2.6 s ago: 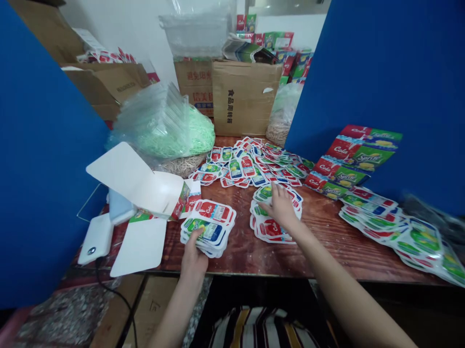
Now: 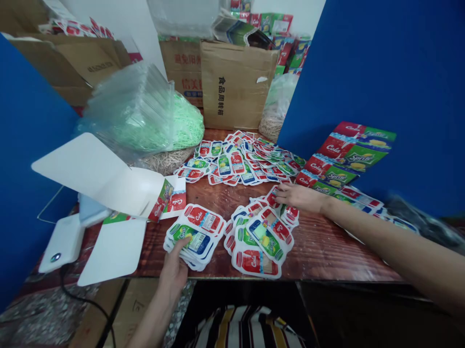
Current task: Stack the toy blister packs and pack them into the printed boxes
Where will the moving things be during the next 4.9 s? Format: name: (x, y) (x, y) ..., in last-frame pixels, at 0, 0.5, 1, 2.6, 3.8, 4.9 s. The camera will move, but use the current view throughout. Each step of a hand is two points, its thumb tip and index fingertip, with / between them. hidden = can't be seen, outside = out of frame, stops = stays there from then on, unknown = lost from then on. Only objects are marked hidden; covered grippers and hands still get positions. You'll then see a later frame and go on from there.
stack of red and green blister packs: (195, 235) (196, 236) (195, 235) (195, 235) (175, 244) (196, 235)
small bunch of blister packs: (262, 244) (262, 244) (259, 252) hidden (204, 238) (200, 221)
left hand: (191, 237)/(185, 229) (191, 238)/(186, 230) (191, 238)/(185, 230) (190, 237)/(185, 229) (182, 238)/(186, 233) (181, 216)/(191, 219)

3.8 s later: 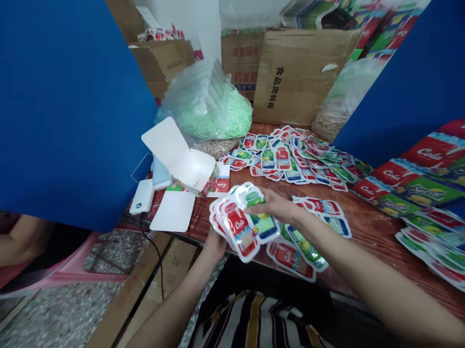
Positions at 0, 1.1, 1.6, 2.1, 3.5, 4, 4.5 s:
stack of red and green blister packs: (220, 218) (237, 217) (237, 216) (237, 214) (245, 205) stops
small bunch of blister packs: (248, 220) (240, 207) (239, 205) (238, 205) hidden hidden hidden
left hand: (227, 215)/(229, 213) (231, 196)/(236, 202) unknown
right hand: (248, 214)/(245, 201) (238, 206)/(245, 186) (237, 206)/(245, 193) (236, 205)/(246, 192) (249, 187)/(247, 198) (251, 182)/(251, 199) (253, 184)/(251, 203)

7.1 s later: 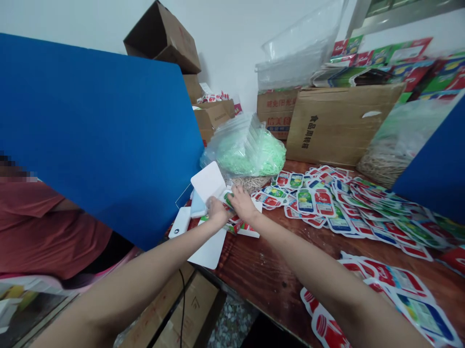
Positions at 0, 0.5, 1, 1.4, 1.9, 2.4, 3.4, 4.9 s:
stack of red and green blister packs: (228, 201) (231, 208) (289, 267) (287, 259) (283, 257) (289, 277) (289, 277) (289, 268)
printed Cola/Sprite box: (222, 201) (228, 208) (286, 260) (285, 256) (282, 254) (284, 259) (285, 257) (288, 261)
right hand: (235, 202)/(231, 196) (249, 201)/(245, 195) (325, 283)/(319, 269) (315, 278)/(319, 251) (308, 286)/(301, 252) (313, 273)/(311, 255) (313, 277)/(309, 263) (298, 248)/(298, 227)

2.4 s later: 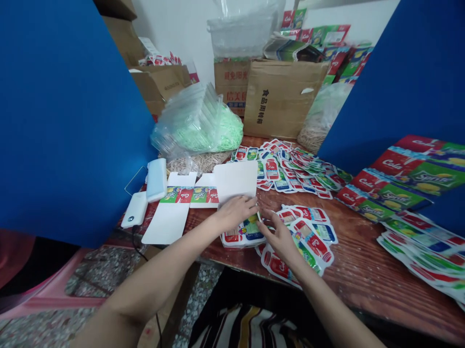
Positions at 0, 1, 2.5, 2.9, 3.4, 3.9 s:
printed Cola/Sprite box: (240, 218) (243, 217) (242, 220) (245, 224) (242, 232) (239, 229)
left hand: (251, 212)/(260, 212) (256, 215)/(254, 216) (228, 213)/(222, 202) (225, 221)/(228, 216) (223, 244)/(231, 236) (233, 252)/(235, 234)
right hand: (258, 222)/(259, 210) (259, 225)/(258, 217) (249, 206)/(250, 190) (256, 227)/(246, 213) (260, 258)/(247, 226) (257, 246)/(245, 227)

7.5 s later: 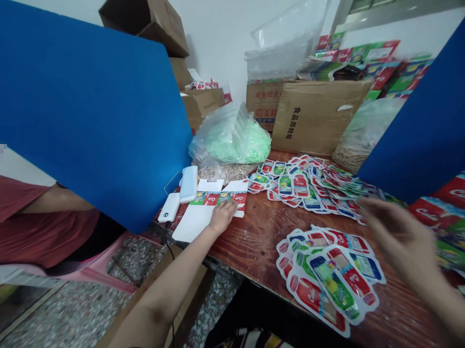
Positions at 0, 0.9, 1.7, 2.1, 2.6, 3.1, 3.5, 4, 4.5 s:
printed Cola/Sprite box: (214, 200) (241, 210) (234, 206) (254, 234) (290, 281) (278, 273) (274, 272) stops
left hand: (236, 208)/(239, 204) (224, 193)/(218, 179) (229, 193)/(218, 179) (239, 245)/(241, 226) (270, 254)/(251, 248) (258, 268)/(249, 261) (251, 261)/(239, 236) (261, 279)/(266, 258) (256, 273)/(260, 261)
right hand: (359, 215)/(359, 203) (274, 205)/(287, 194) (249, 185)/(250, 191) (288, 209)/(284, 215) (328, 276)/(328, 252) (300, 286)/(292, 282) (300, 279)/(308, 253) (287, 265)/(300, 237) (287, 269)/(286, 240)

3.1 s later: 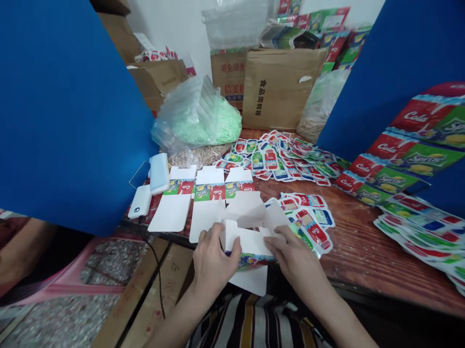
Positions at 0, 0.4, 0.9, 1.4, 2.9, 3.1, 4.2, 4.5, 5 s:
printed Cola/Sprite box: (251, 238) (247, 238) (248, 238) (247, 240) (247, 245) (247, 245) (199, 285) (199, 265) (153, 175)
left hand: (234, 238)/(226, 234) (227, 234)/(214, 214) (238, 246)/(242, 229) (233, 243)/(238, 232) (224, 241)/(223, 224) (225, 237)/(223, 223) unknown
right hand: (271, 244)/(265, 243) (270, 239)/(276, 216) (260, 230)/(270, 204) (260, 233)/(257, 209) (239, 228)/(233, 212) (242, 226)/(236, 212) (225, 316)/(221, 279) outside (221, 211)/(228, 216)

